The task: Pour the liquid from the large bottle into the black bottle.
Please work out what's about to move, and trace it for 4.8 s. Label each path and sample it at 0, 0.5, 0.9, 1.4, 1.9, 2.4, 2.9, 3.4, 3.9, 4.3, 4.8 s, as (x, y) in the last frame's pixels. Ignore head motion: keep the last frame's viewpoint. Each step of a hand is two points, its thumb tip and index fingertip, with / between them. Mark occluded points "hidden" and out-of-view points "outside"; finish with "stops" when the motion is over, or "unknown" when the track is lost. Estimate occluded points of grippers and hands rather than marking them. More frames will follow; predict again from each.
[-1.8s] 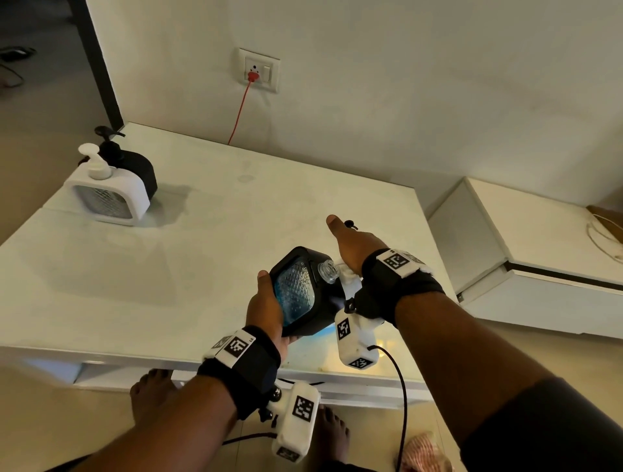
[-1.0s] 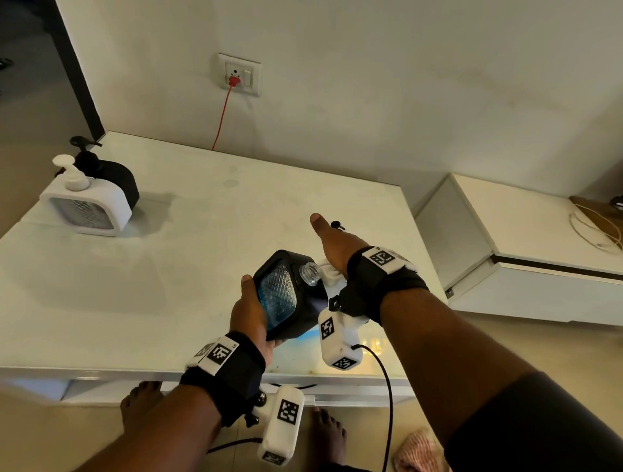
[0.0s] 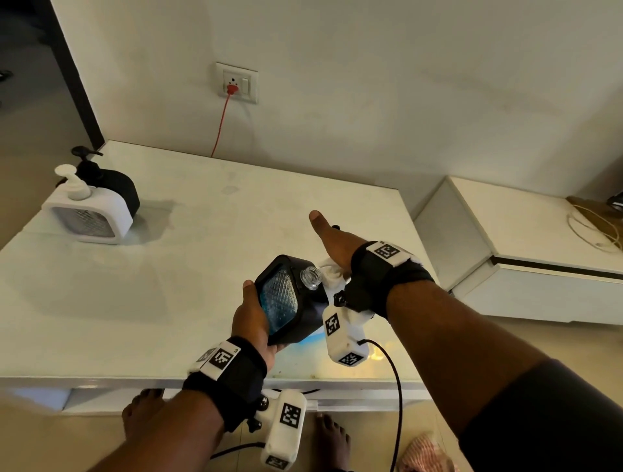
black square bottle with blue liquid: (290, 299) (293, 300) (292, 301) (291, 302) (289, 302) (291, 300) (292, 301) (292, 300) (286, 302) (275, 293) (262, 288)
large translucent pump bottle: (330, 300) (330, 300) (330, 300) (330, 300) (330, 300) (330, 300) (330, 300) (330, 300) (329, 299) (319, 291) (306, 272)
left hand: (253, 282)/(277, 288) (252, 283)/(279, 288) (251, 284)/(277, 291) (253, 284)/(279, 291) (254, 284)/(279, 291) (253, 282)/(278, 290) (254, 284)/(279, 290) (254, 287)/(280, 290) (252, 289)/(278, 288) (241, 282)/(268, 281) (218, 278)/(251, 273)
right hand: (314, 207)/(323, 244) (312, 218)/(327, 253) (311, 216)/(331, 246) (314, 217)/(325, 254) (314, 223)/(327, 253) (315, 213)/(321, 252) (313, 221)/(330, 249) (335, 200)/(323, 240) (342, 320)/(332, 269) (318, 311)/(320, 260) (305, 290)/(310, 240)

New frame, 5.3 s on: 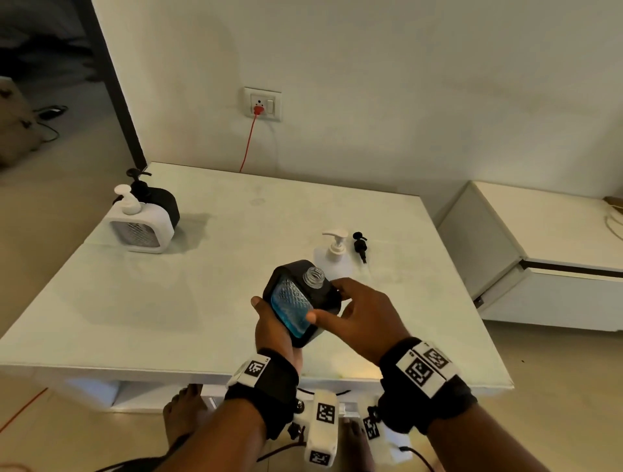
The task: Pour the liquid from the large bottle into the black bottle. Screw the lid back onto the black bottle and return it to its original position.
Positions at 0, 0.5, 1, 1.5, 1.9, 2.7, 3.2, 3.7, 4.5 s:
black square bottle with blue liquid: (301, 301) (323, 316) (333, 329) (333, 331) (333, 331) (333, 331) (333, 331) (337, 333) (331, 334)
black pump lid: (360, 245) (360, 245) (360, 245) (360, 245) (360, 245) (384, 226) (329, 270) (345, 300) (343, 307)
left hand: (254, 299)/(289, 288) (253, 311)/(265, 309) (227, 298)/(279, 300) (273, 280)/(285, 283) (287, 271)/(297, 274) (331, 273)/(333, 269) (350, 284)/(347, 263) (350, 318)/(345, 295) (336, 325)/(339, 292)
right hand: (307, 313)/(322, 291) (346, 327)/(343, 297) (354, 342)/(350, 302) (381, 258)/(384, 260) (355, 259)/(371, 257) (372, 269)/(368, 260) (334, 303)/(333, 298) (355, 322)/(350, 297) (347, 339)/(347, 302)

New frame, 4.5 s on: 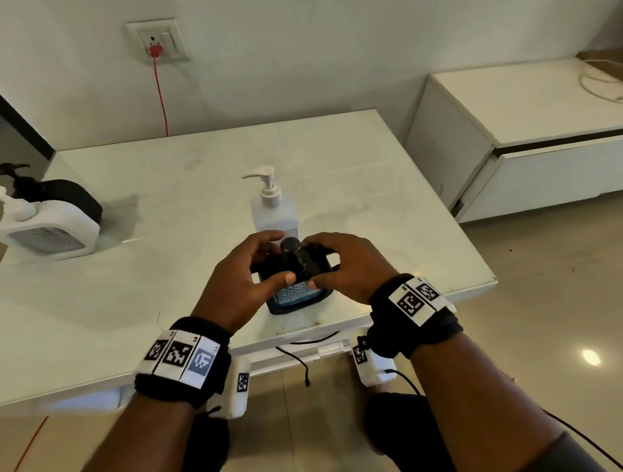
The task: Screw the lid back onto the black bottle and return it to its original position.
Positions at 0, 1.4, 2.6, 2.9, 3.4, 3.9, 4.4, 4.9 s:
left hand: (291, 275)/(285, 239) (297, 263)/(298, 242) (305, 270)/(287, 254) (300, 272)/(291, 258) (312, 271)/(286, 258) (302, 276)/(293, 256) (312, 272)/(291, 257) (307, 276)/(292, 262)

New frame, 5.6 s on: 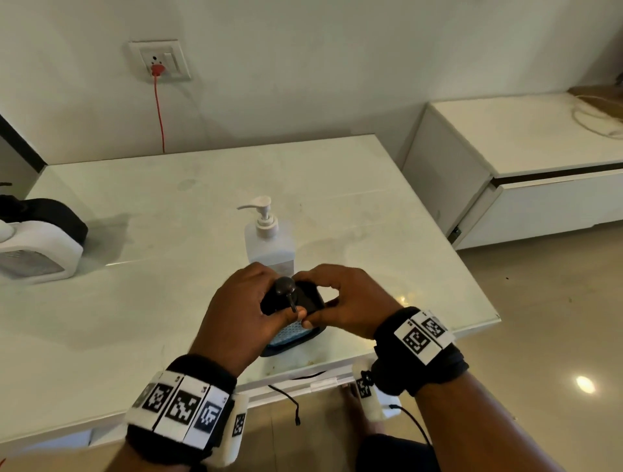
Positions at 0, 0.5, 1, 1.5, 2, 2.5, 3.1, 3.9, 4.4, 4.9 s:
black square bottle with blue liquid: (292, 321) (295, 317) (296, 315) (292, 316) (358, 284) (398, 203) (397, 191) (393, 189) stops
black pump lid: (285, 291) (287, 290) (286, 290) (288, 290) (364, 252) (410, 172) (413, 157) (408, 157) (405, 154) (404, 154)
left hand: (301, 312)/(290, 294) (302, 309)/(286, 290) (298, 306)/(287, 291) (267, 300)/(269, 292) (337, 290)/(353, 292) (391, 255)/(386, 226) (396, 241)/(391, 213) (391, 256)/(387, 231) (392, 258)/(387, 234) (361, 250)/(362, 245)
right hand: (304, 321)/(292, 277) (305, 321)/(293, 277) (303, 320)/(293, 277) (299, 319)/(291, 278) (373, 281)/(368, 249) (413, 195)/(417, 171) (420, 178)/(419, 159) (418, 182)/(415, 161) (416, 186)/(413, 152) (418, 193)/(415, 191)

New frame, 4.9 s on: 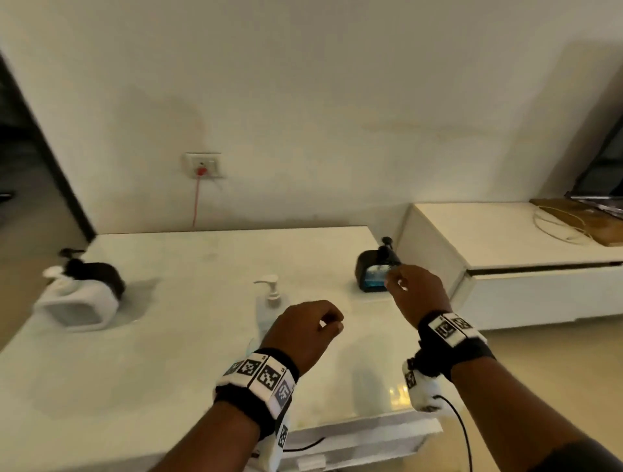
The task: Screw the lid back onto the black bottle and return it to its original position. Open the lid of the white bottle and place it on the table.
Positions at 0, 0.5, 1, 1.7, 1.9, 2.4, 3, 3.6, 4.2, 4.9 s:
white square bottle: (78, 305) (78, 305) (82, 303) (84, 331) (137, 354) (262, 381) (265, 374) stops
white pump lid: (60, 280) (60, 280) (60, 280) (68, 300) (118, 327) (259, 355) (269, 349) stops
left hand: (340, 321)/(343, 317) (140, 353)/(146, 356) (85, 318)/(28, 283) (84, 329)/(66, 306) (128, 365)/(116, 328) (263, 393)/(250, 353) (277, 386)/(265, 351) (282, 393)/(267, 352) (280, 391)/(267, 352) (279, 388)/(263, 350)
right hand: (388, 280)/(387, 278) (169, 372)/(160, 374) (134, 420)/(119, 419) (153, 411)/(140, 394) (180, 380)/(172, 356) (267, 386)/(272, 356) (259, 372)/(270, 350) (262, 373)/(270, 345) (268, 374)/(277, 342) (271, 369)/(277, 344)

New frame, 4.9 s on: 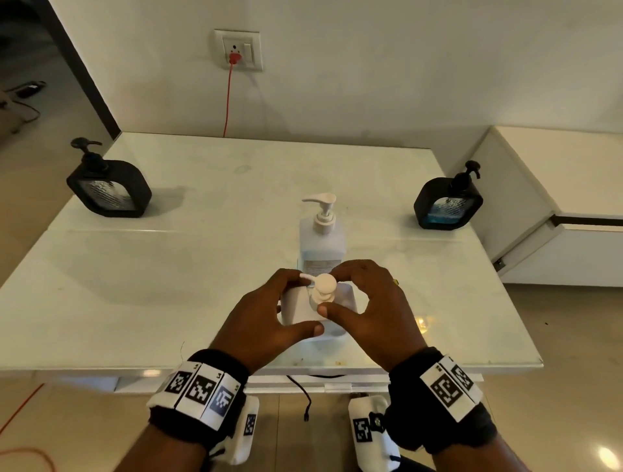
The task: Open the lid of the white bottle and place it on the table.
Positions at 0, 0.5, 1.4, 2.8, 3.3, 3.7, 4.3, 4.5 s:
white pump lid: (324, 290) (324, 290) (328, 288) (329, 290) (332, 288) (334, 287) (339, 274) (347, 259)
right hand: (318, 308)/(330, 282) (326, 306)/(329, 279) (323, 305)/(335, 274) (317, 309)/(334, 276) (319, 308)/(333, 278) (318, 305)/(335, 279) (329, 295)/(349, 239) (337, 278)/(366, 222)

